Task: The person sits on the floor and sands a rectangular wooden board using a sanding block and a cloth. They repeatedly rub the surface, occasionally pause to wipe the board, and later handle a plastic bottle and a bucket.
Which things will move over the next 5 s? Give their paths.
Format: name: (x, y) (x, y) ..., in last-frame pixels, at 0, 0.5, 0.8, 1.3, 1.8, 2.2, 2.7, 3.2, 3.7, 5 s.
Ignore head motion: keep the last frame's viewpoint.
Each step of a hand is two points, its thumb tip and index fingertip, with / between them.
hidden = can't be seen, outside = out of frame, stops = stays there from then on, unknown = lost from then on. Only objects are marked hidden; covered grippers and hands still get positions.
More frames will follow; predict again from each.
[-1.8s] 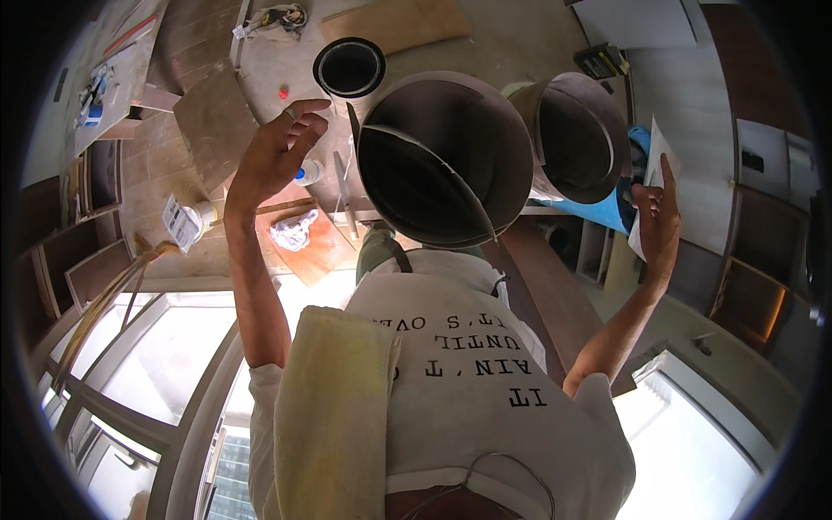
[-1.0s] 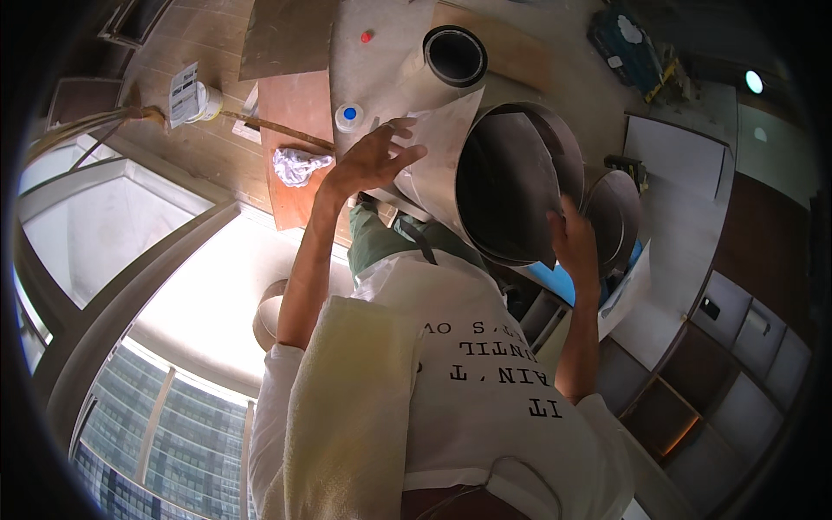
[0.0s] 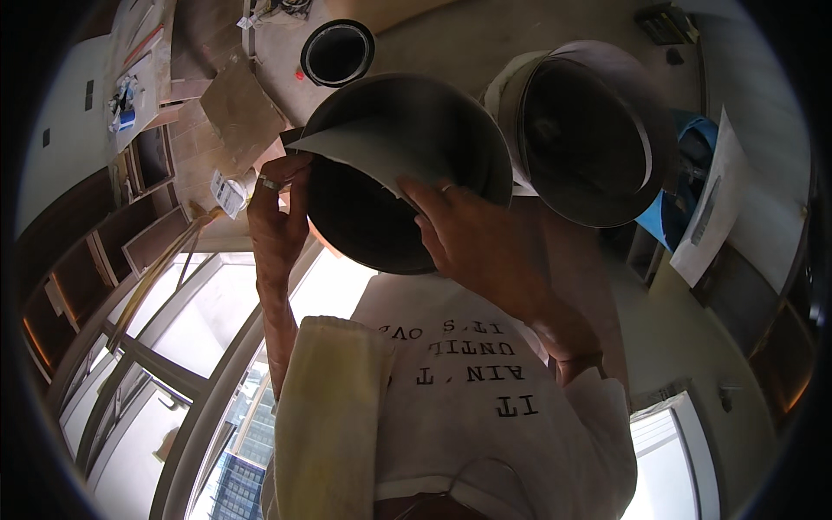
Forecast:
curved grey-brown laminate sheet: (377, 149) (393, 156) (403, 151) (388, 150) (391, 150) (402, 141) (397, 129) (393, 121) (394, 125) (387, 123)
left hand: (304, 174)/(305, 159) (365, 230)/(366, 223) (393, 178)/(390, 173) (394, 187)/(399, 180) (395, 193)/(389, 187) (394, 198)/(389, 189) (388, 202)/(382, 194) (384, 205)/(377, 197) stops
right hand: (432, 215)/(419, 182) (462, 169)/(448, 145) (472, 165)/(463, 140) (478, 180)/(471, 156) (464, 171)/(461, 139) (467, 157)/(474, 122) (443, 135)/(462, 97) (436, 142)/(453, 104) (435, 144)/(450, 106) (430, 139)/(441, 109)

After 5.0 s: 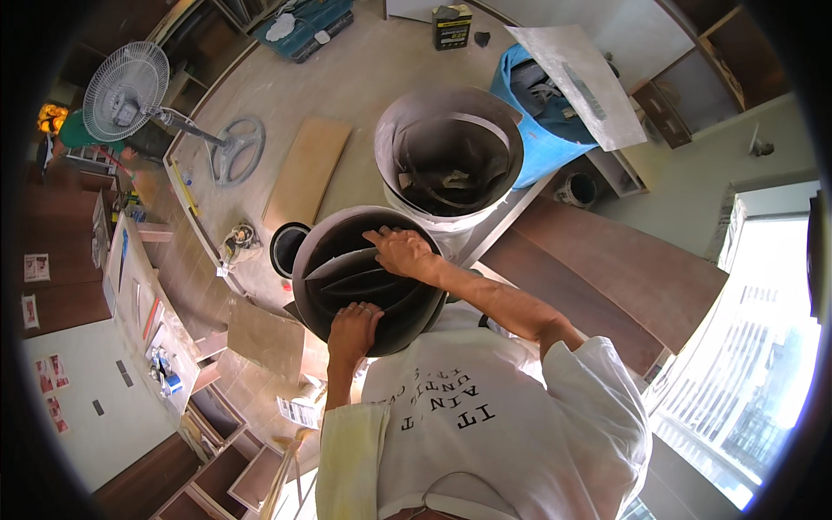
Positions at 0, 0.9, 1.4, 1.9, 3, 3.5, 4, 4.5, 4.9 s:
large roll of brown laminate: (447, 156) (447, 156) (447, 163) (450, 172) (449, 136) (443, 135) (462, 127) (471, 122) (471, 122)
left hand: (380, 313)/(374, 315) (382, 319)/(377, 320) (383, 332)/(378, 329) (378, 175)/(354, 157) (339, 132)/(318, 150) (337, 133)/(319, 148) (369, 154)/(333, 150) (296, 433)/(279, 417) (343, 475)/(337, 463)
right hand: (380, 255)/(369, 232) (413, 218)/(403, 185) (506, 132)/(513, 110) (510, 131)/(506, 119) (534, 74)/(530, 60) (523, 71)/(518, 52) (541, 73)/(539, 44) (516, 80)/(547, 24) (275, 346)/(237, 305)

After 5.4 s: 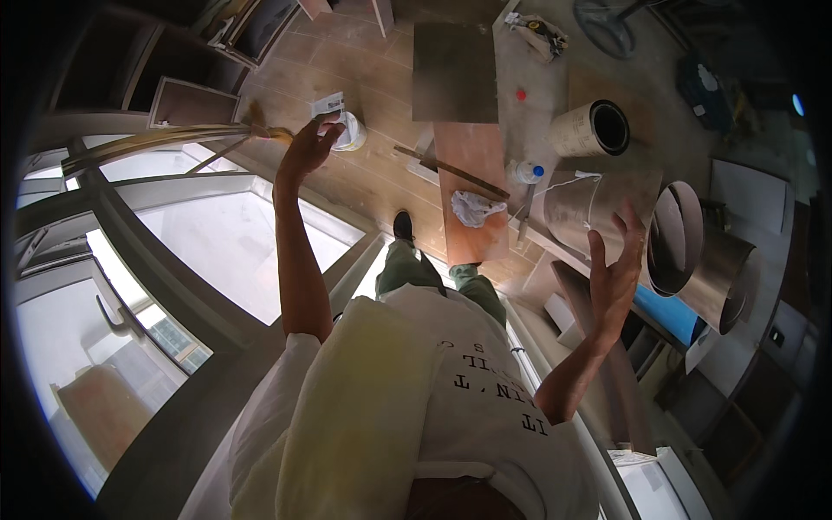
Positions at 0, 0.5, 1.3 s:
left hand: (338, 129)/(335, 118) (318, 102)/(322, 102) (416, 20)/(419, 21)
right hand: (597, 231)/(627, 200) (588, 198)/(619, 168) (466, 93)/(492, 79)

